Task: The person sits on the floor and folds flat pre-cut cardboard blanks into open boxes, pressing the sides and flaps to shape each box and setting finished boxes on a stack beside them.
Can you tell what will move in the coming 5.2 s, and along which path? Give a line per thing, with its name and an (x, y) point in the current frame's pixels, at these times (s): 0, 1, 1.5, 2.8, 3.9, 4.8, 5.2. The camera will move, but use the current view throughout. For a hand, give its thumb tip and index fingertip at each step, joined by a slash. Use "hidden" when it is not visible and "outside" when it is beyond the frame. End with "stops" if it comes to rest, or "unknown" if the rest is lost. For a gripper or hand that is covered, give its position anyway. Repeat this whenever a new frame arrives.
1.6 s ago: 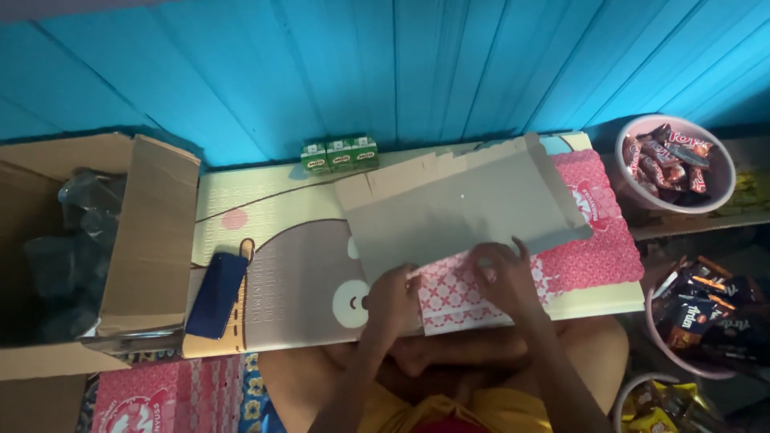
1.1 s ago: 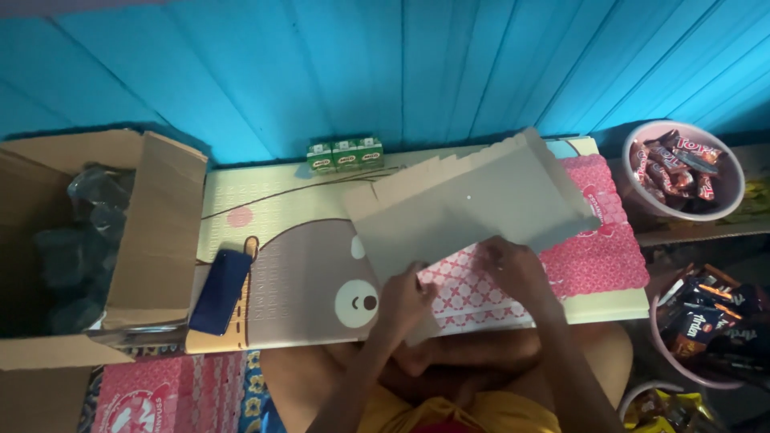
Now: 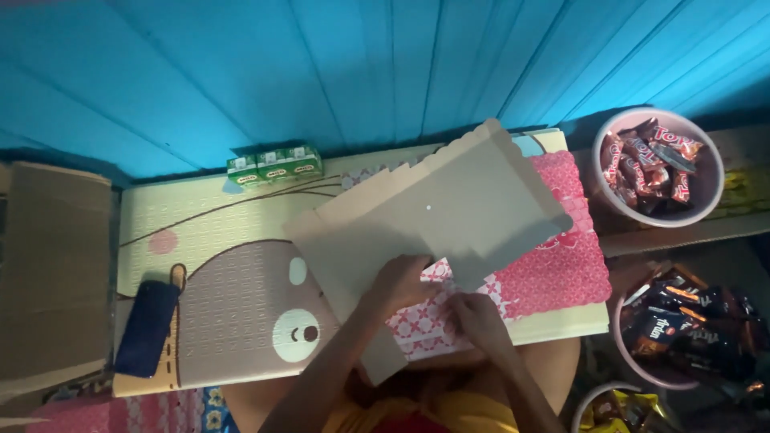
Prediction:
left hand: (435, 286)/(429, 268) (434, 292)/(432, 273) (432, 298)/(434, 272) (420, 310)/(421, 279) (410, 306)/(407, 285) (409, 303)/(405, 287) (400, 309)/(397, 294)
right hand: (456, 301)/(444, 318) (455, 290)/(450, 312) (449, 295)/(451, 317) (439, 302)/(442, 320) (432, 308)/(434, 327) (432, 309)/(429, 325) (429, 308)/(426, 326)

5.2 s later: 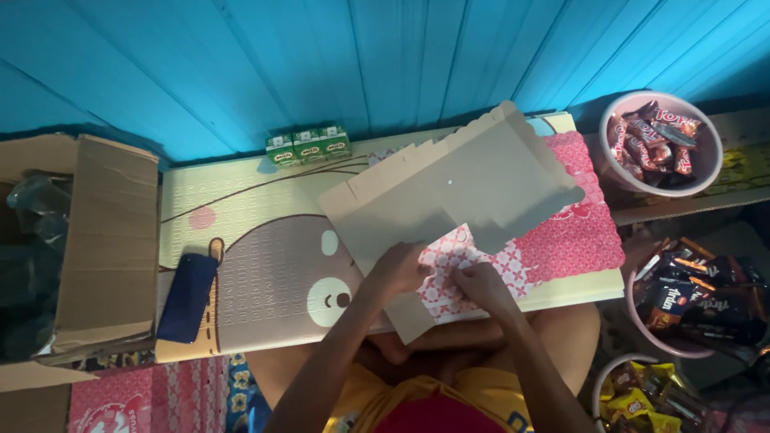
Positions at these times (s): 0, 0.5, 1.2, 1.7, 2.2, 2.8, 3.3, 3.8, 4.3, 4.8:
left hand: (432, 268)/(428, 256) (427, 268)/(425, 260) (423, 275)/(420, 254) (419, 273)/(418, 260) (417, 274)/(418, 261) (419, 273)/(419, 260) (422, 274)/(422, 257) (431, 273)/(430, 255) (451, 257)/(442, 252) (451, 255)/(448, 245)
right hand: (457, 272)/(453, 289) (448, 275)/(446, 295) (447, 276)/(444, 295) (437, 281)/(436, 300) (432, 285)/(431, 301) (428, 284)/(429, 305) (423, 291)/(431, 307) (456, 309)/(474, 273) (449, 300)/(471, 265) (450, 295)/(466, 261)

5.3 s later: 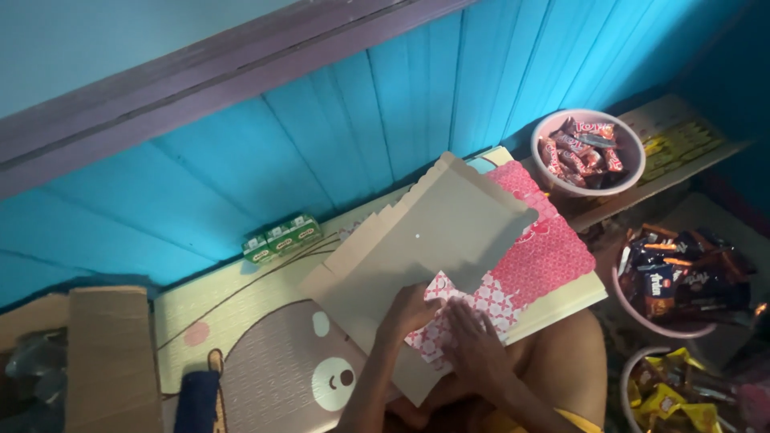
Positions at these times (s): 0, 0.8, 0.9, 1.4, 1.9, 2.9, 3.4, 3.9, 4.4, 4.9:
left hand: (438, 304)/(429, 295) (436, 305)/(426, 299) (435, 305)/(425, 301) (422, 316)/(417, 309) (422, 315)/(418, 307) (411, 323)/(408, 306) (410, 323)/(407, 304) (410, 323)/(407, 307) (410, 322)/(408, 305) (450, 337)/(442, 332)
right hand: (447, 347)/(448, 311) (440, 354)/(439, 319) (440, 358)/(437, 328) (438, 360)/(438, 323) (429, 367)/(430, 330) (420, 380)/(416, 343) (417, 382)/(419, 341) (416, 389)/(415, 347) (413, 396)/(412, 350) (470, 323)/(475, 336)

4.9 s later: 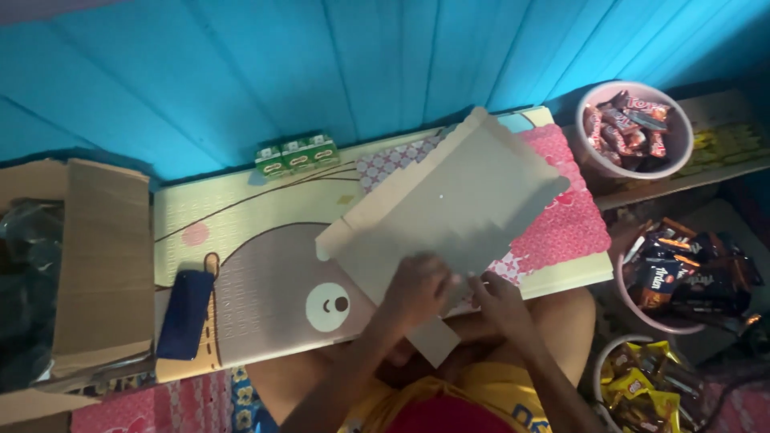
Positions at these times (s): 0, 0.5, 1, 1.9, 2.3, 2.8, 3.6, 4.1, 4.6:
cardboard box blank, grey inside with pink patterned outside: (443, 213) (442, 208) (441, 208) (443, 206) (441, 208) (442, 206) (440, 208) (446, 188) (434, 183)
left hand: (455, 285)/(447, 279) (448, 262)/(441, 220) (447, 263)/(441, 222) (449, 262)/(441, 220) (423, 253)/(438, 221) (449, 261)/(441, 218) (446, 262)/(439, 222) (416, 231)/(417, 200) (388, 316)/(373, 289)
right hand: (474, 277)/(474, 291) (483, 291)/(480, 296) (466, 280)/(473, 291) (478, 293)/(481, 296) (440, 269)/(449, 273) (476, 304)/(473, 296) (493, 321)/(495, 327) (471, 321)/(472, 315) (435, 271)/(423, 252)

